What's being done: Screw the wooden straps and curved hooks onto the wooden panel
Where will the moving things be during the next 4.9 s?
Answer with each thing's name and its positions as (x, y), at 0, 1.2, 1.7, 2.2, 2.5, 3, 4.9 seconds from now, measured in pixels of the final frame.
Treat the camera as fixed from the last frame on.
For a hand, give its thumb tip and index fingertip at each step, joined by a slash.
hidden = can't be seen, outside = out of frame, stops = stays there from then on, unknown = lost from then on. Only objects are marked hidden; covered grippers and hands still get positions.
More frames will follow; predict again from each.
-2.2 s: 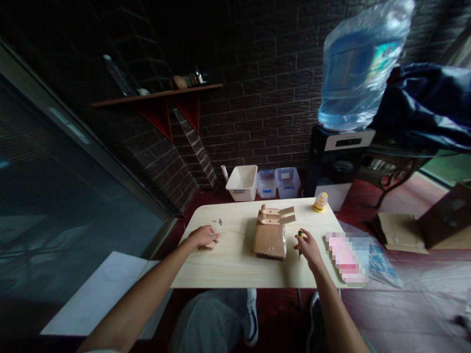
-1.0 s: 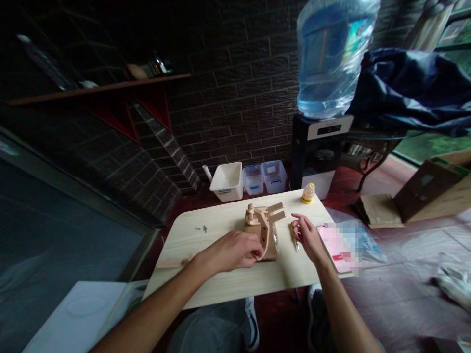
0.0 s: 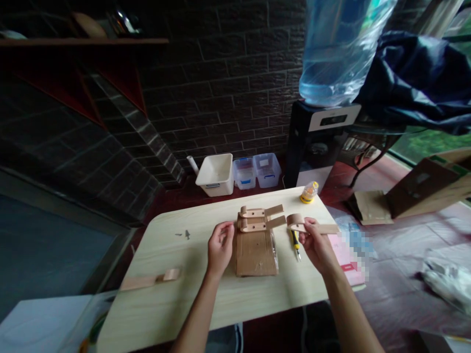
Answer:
curved wooden hook: (311, 227) (265, 245) (266, 245) (267, 241) (268, 249) (267, 245) (297, 235)
left hand: (233, 227)/(232, 226) (245, 249)/(245, 241) (243, 250)/(243, 240) (243, 249)/(243, 237) (241, 254)/(242, 246) (242, 252)/(243, 241) (224, 235)/(226, 235)
right hand: (305, 223)/(305, 224) (277, 235)/(274, 243) (284, 234)/(279, 244) (284, 230)/(279, 239) (285, 240)/(277, 247) (284, 236)/(280, 243) (308, 230)/(306, 235)

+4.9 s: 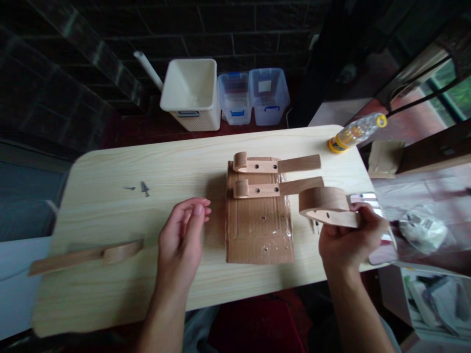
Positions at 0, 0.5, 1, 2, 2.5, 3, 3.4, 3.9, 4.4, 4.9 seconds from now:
curved wooden hook: (335, 211) (288, 226) (281, 222) (287, 219) (287, 217) (287, 218) (287, 218) (284, 218) (280, 218) (280, 218)
left hand: (200, 206)/(204, 203) (232, 239)/(235, 216) (234, 233)/(236, 217) (239, 229)/(242, 213) (241, 229)/(242, 212) (240, 228)/(242, 213) (239, 229)/(242, 214) (236, 229)/(238, 213) (233, 229)/(234, 213) (232, 230)/(233, 212)
right hand: (362, 208)/(356, 216) (323, 210)/(313, 221) (315, 207)/(303, 217) (325, 203)/(310, 215) (325, 200)/(310, 213) (326, 201)/(309, 213) (325, 201)/(307, 214) (322, 201)/(304, 213) (317, 203)/(301, 214) (315, 203)/(300, 214)

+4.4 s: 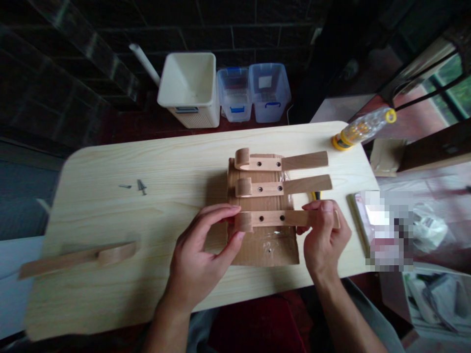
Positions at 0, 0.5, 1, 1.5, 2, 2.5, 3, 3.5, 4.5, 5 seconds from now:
left hand: (235, 229)/(237, 213) (234, 230)/(236, 212) (236, 230)/(234, 211) (236, 232)/(232, 211) (236, 232)/(234, 212) (236, 231)/(235, 213) (234, 231)/(234, 213) (234, 231)/(234, 213) (199, 220)/(203, 210) unknown
right hand: (325, 202)/(306, 213) (322, 202)/(306, 213) (330, 204)/(307, 212) (360, 210)/(318, 209) (350, 207)/(311, 212) (340, 206)/(309, 211) (335, 204)/(305, 210) (332, 203)/(304, 210) (402, 216)/(348, 207) (434, 218)/(397, 220)

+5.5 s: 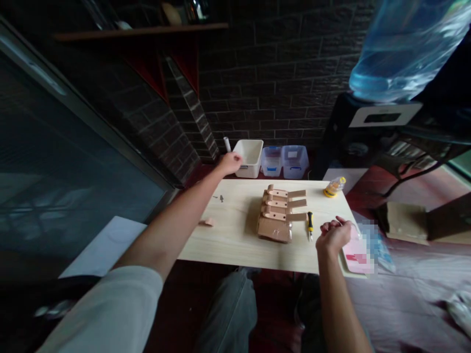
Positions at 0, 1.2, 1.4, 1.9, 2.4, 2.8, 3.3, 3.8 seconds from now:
small dark screw: (215, 197) (215, 197) (215, 197) (219, 195) (269, 196) (282, 197) (275, 200) (277, 206)
left hand: (247, 153)/(244, 154) (218, 198)/(217, 198) (214, 199)/(216, 196) (218, 195)/(218, 194) (266, 197)/(268, 194) (280, 198)/(281, 195) (274, 202)/(272, 195) (272, 206)/(276, 201)
right hand: (347, 216)/(338, 215) (345, 210)/(335, 211) (347, 212)/(339, 214) (348, 209)/(338, 213) (317, 205)/(318, 212) (324, 203)/(321, 209) (300, 199)/(300, 201) (276, 206)/(274, 205)

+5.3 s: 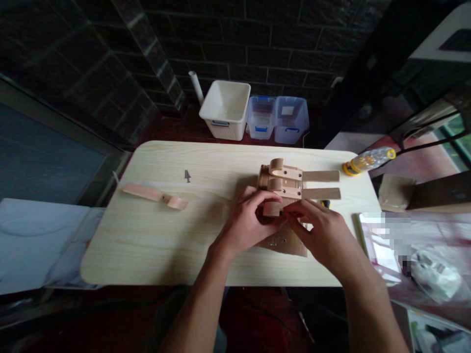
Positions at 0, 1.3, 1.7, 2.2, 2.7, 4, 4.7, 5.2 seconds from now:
right hand: (289, 215)/(284, 216) (286, 214)/(279, 220) (284, 214)/(278, 221) (284, 215)/(277, 220) (284, 215)/(276, 219) (280, 218)/(277, 217) stops

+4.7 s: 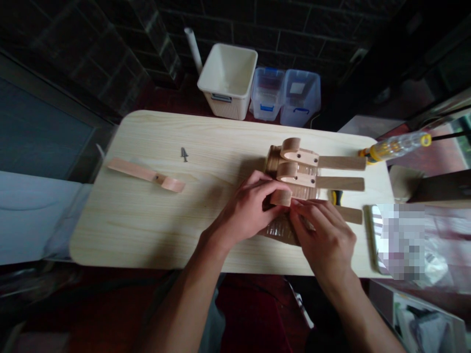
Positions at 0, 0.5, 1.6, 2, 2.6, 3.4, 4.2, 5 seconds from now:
curved wooden hook: (294, 203) (295, 203) (314, 206) stops
yellow and black screwdriver: (336, 198) (336, 198) (336, 198) (338, 206) (442, 199) outside outside (462, 200)
left hand: (283, 205)/(290, 194) (283, 206)/(290, 194) (287, 210)/(291, 194) (284, 206)/(265, 181) (294, 215)/(285, 218) (296, 210)/(297, 199) stops
right hand: (294, 208)/(289, 210) (295, 209)/(289, 208) (404, 189)/(390, 192) (334, 211)/(343, 215) (425, 192)/(402, 206) (447, 195)/(415, 209) (435, 202)/(408, 210) (435, 193)/(399, 202)

